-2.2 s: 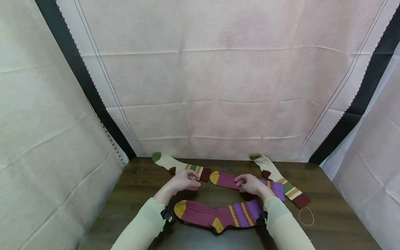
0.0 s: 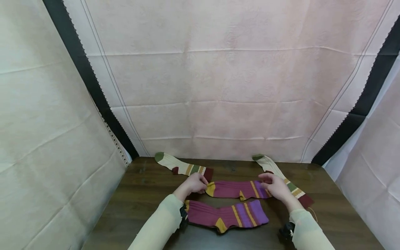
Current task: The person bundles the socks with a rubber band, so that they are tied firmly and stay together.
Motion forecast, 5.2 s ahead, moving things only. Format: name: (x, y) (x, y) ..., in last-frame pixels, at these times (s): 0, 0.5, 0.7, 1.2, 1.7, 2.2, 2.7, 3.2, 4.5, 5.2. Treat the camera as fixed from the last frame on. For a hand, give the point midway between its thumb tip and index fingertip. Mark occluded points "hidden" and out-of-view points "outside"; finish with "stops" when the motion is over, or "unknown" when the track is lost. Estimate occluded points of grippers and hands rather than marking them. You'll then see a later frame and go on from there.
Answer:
magenta and purple sock with yellow stripes: (241, 190) (238, 190) (239, 190) (238, 191) (237, 190) (237, 190) (236, 188) (234, 184) (227, 193) (225, 205)
left hand: (206, 187) (202, 187) (203, 189) (203, 190) (203, 187) (202, 186) (200, 182) (198, 177) (188, 180) (186, 190)
right hand: (258, 181) (268, 187) (269, 186) (271, 189) (271, 189) (271, 188) (271, 182) (270, 180) (265, 186) (264, 196)

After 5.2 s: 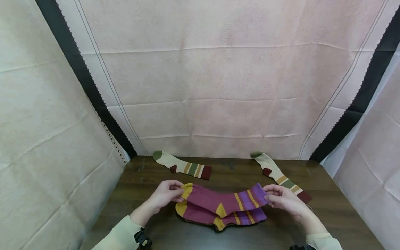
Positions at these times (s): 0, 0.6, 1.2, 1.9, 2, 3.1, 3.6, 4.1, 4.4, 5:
magenta and purple sock with yellow stripes: (223, 203) (222, 209) (221, 212) stops
left hand: (183, 189) (182, 194) (182, 198) (180, 202) (180, 203) (179, 205) (180, 207) (179, 208) (179, 206) (171, 190)
right hand: (262, 194) (262, 200) (261, 201) (258, 206) (259, 207) (258, 206) (258, 206) (258, 206) (260, 188) (266, 169)

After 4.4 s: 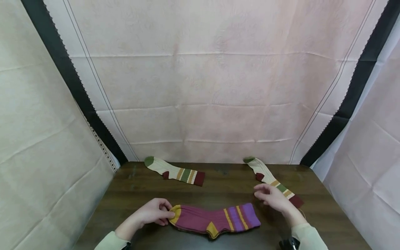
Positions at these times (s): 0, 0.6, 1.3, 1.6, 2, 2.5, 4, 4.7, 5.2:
cream striped sock with green toe: (268, 178) (268, 178) (267, 178) (263, 180) (254, 183) (246, 188) (237, 193) stops
left hand: (172, 214) (163, 197) (162, 196) (163, 195) (170, 192) (181, 189) (201, 189) stops
right hand: (253, 192) (259, 173) (254, 176) (252, 179) (245, 186) (239, 192) (232, 194) (232, 193) (248, 181)

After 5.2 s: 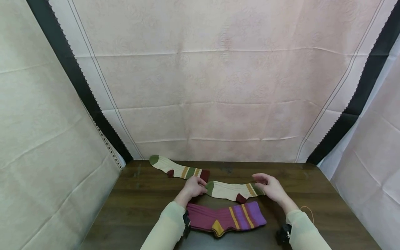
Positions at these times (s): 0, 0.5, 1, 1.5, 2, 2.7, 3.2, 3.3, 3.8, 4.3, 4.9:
cream striped sock with green toe: (240, 192) (241, 192) (241, 192) (241, 191) (241, 192) (241, 191) (240, 191) (240, 191) (237, 190) (233, 185) (229, 187)
left hand: (205, 189) (206, 189) (205, 189) (205, 189) (206, 189) (207, 188) (206, 187) (206, 187) (204, 185) (200, 177) (194, 178)
right hand: (253, 180) (272, 184) (273, 186) (273, 187) (272, 189) (273, 188) (272, 187) (272, 186) (270, 183) (269, 180) (266, 179)

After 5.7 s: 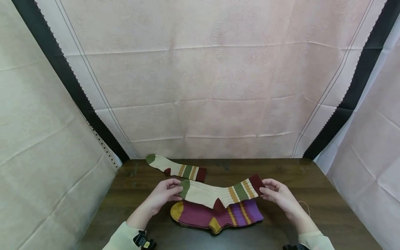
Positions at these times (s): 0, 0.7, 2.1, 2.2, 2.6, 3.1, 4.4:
cream striped sock with green toe: (220, 197) (217, 208) (216, 215) stops
left hand: (182, 187) (178, 198) (175, 208) stops
right hand: (259, 186) (256, 198) (252, 206) (253, 205) (254, 206) (254, 208) (256, 209)

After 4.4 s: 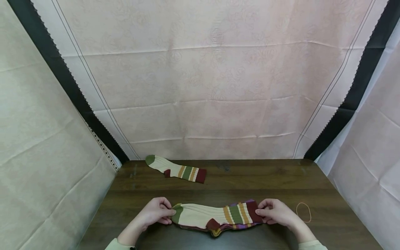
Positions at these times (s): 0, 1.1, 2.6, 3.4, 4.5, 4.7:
cream striped sock with green toe: (174, 170) (174, 170) (173, 169) (182, 177) (190, 180) (189, 180)
left hand: (172, 211) (173, 213) (180, 174) (190, 177) (196, 181) (196, 181)
right hand: (256, 211) (256, 210) (216, 195) (221, 185) (223, 181) (222, 180)

